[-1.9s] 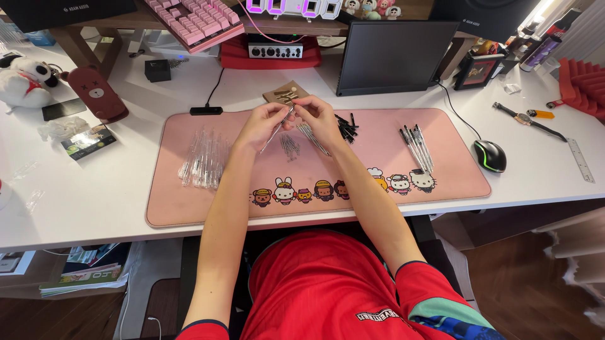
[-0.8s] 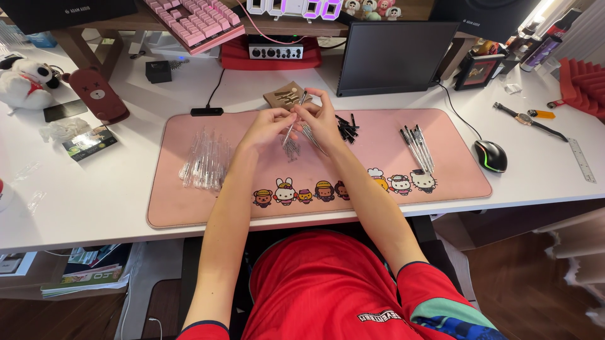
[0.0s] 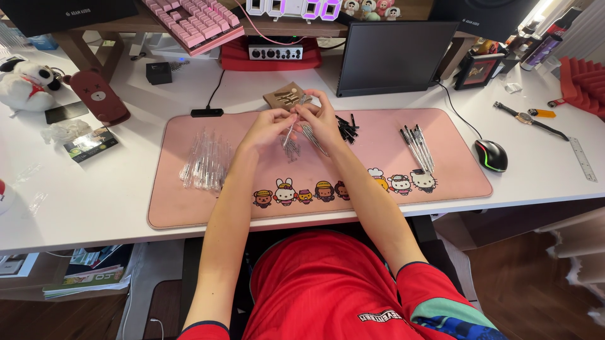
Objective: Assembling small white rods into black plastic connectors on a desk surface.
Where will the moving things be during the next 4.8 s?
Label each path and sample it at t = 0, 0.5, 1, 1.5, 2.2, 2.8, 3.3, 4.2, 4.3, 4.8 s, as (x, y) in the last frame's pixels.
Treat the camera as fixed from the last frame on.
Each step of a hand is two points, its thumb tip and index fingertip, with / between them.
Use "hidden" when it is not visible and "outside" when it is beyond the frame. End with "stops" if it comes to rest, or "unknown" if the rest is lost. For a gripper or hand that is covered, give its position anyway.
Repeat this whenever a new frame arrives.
clear pen with black end: (293, 124) (297, 112) (298, 112) (297, 116) (304, 99) (281, 102) (295, 111) (277, 97) (281, 102) (296, 104)
left hand: (299, 116)/(300, 119) (286, 100)/(297, 115) (290, 104)/(298, 115) (287, 104)/(296, 114) (240, 87)/(283, 96) (282, 99)/(284, 98) (290, 107)/(295, 117) (279, 94)/(287, 96) (280, 96)/(289, 100) (269, 93)/(290, 106)
right hand: (296, 107)/(302, 92) (304, 100)/(313, 84) (306, 101)/(314, 89) (309, 99)/(314, 91) (316, 93)/(323, 88) (297, 102)/(295, 102) (302, 100)/(295, 101) (300, 102)/(293, 98) (317, 90)/(294, 94) (310, 94)/(305, 101)

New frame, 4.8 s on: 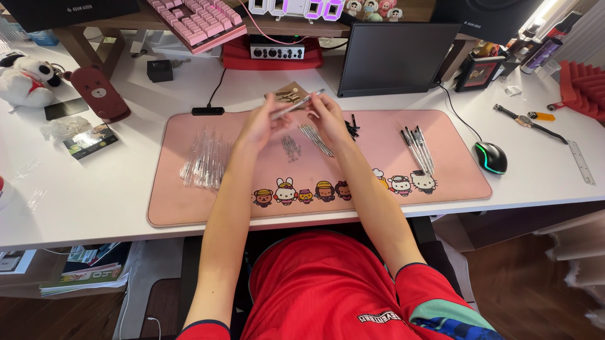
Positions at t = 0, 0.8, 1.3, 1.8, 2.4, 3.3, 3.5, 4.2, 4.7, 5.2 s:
clear pen with black end: (298, 104) (332, 93) (398, 143) (401, 142) (407, 152) stops
clear pen barrel: hidden hidden hidden hidden hidden hidden (228, 124) (271, 80) (276, 91) (288, 92)
left hand: (271, 92)/(291, 105) (290, 101)/(309, 120) (289, 103)/(296, 113) (274, 111)/(269, 113) (229, 155)/(226, 157) (229, 149)/(228, 156) (225, 133)/(222, 134) (268, 89)/(269, 85) (271, 102)/(271, 99) (286, 106)/(283, 105)
right hand: (312, 94)/(306, 101) (348, 81)/(340, 79) (388, 139)/(394, 134) (393, 136)/(398, 130) (322, 127)/(324, 123) (292, 105)/(295, 104) (283, 102)/(286, 96) (301, 86)/(300, 85) (299, 87)/(296, 87) (290, 97)/(289, 94)

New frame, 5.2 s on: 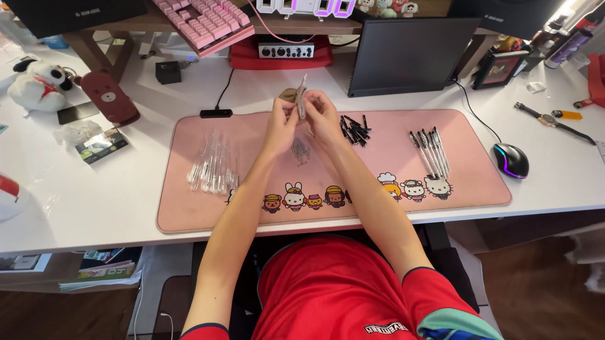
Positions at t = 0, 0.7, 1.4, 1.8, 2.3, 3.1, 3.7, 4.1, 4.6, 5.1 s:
small brown parts pouch: (294, 99) (305, 97) (303, 98) (303, 96) (305, 96) stops
clear pen barrel: (300, 93) (313, 95) (313, 97) (315, 98) (313, 99) (311, 102) (309, 104) (308, 107) (307, 107) (304, 110)
left hand: (299, 107)/(295, 105) (308, 115)/(295, 108) (311, 117)/(301, 112) (309, 112)/(303, 112) (304, 111)/(299, 108) (308, 110)/(304, 110) (310, 112)/(306, 110) (309, 114)/(306, 111) (309, 113)/(307, 110) (312, 113)/(311, 101)
right hand: (302, 98)/(301, 95) (316, 92)/(310, 98) (312, 91)/(312, 96) (314, 90)/(314, 98) (315, 93)/(314, 101) (330, 87)/(324, 95) (322, 89)/(316, 95) (326, 90)/(317, 92) stops

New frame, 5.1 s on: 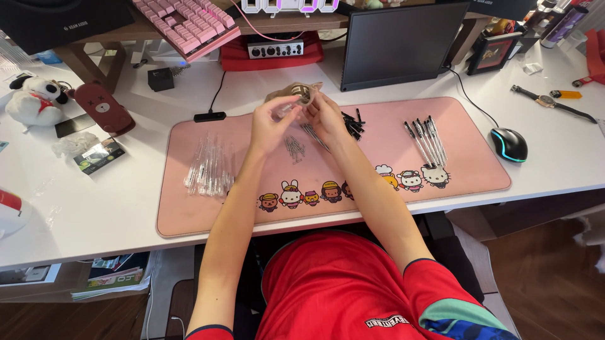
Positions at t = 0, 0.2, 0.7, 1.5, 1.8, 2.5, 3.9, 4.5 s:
left hand: (301, 108)/(299, 97) (293, 103)/(294, 93) (292, 103)/(289, 99) (293, 108)/(292, 107) stops
right hand: (315, 89)/(307, 88) (316, 88)/(309, 88) (309, 87)/(303, 92) (297, 90)/(291, 93) (307, 88)/(301, 91) (311, 86)/(303, 91) (313, 84)/(306, 90) (316, 84)/(312, 91)

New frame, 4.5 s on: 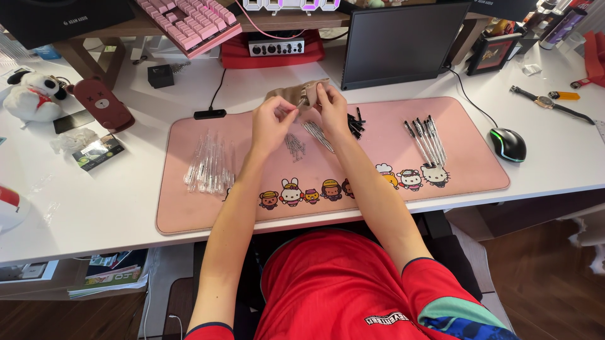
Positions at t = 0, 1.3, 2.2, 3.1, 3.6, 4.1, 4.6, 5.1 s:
small brown parts pouch: (302, 94) (301, 100) (294, 96) (280, 97) stops
clear pen barrel: (291, 110) (291, 107) (286, 93) (270, 87) (278, 93) (266, 96) (270, 95) (275, 94)
thin white refill rod: hidden hidden hidden hidden (313, 135) (325, 115) (320, 98) (313, 95)
left hand: (296, 111)/(295, 109) (293, 109)/(289, 106) (278, 95)/(277, 94) (261, 82)/(260, 87) (265, 84)/(265, 90) (252, 81)/(262, 89) (256, 84)/(262, 89) (261, 86)/(266, 89)
right hand: (317, 83)/(313, 90) (317, 83)/(313, 96) (317, 73)/(308, 79) (294, 120)/(294, 118) (313, 147)/(314, 144) (318, 119)/(317, 115) (320, 98)/(319, 94) (321, 97)/(319, 92)

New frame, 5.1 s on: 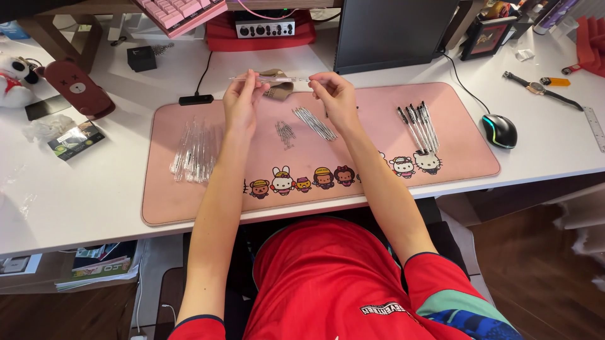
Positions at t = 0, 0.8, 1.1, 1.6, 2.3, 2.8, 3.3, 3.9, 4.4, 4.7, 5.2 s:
clear pen barrel: (265, 79) (293, 86) (294, 92) (297, 92) (297, 92) (298, 92) (301, 98) (287, 104) (263, 124) stops
thin white refill rod: (304, 80) (306, 80) (304, 85) (304, 86) (303, 86) (302, 87) (302, 95) (288, 100) hidden hidden hidden
left hand: (250, 71)/(255, 74) (286, 89)/(284, 84) (288, 95)/(287, 91) (290, 98)/(290, 97) (291, 98)/(290, 98) (291, 100)/(291, 98) (302, 106)/(303, 100) (294, 100)/(293, 96) (266, 112)/(260, 99) stops
right hand: (312, 83)/(310, 77) (322, 76)/(318, 71) (321, 76)/(318, 70) (320, 77)/(316, 71) (319, 80)/(316, 70) (318, 79)/(315, 68) (313, 79)/(309, 66) (305, 86)/(301, 77) (316, 112)/(318, 110) (319, 109)/(320, 107) (320, 108)/(324, 106)

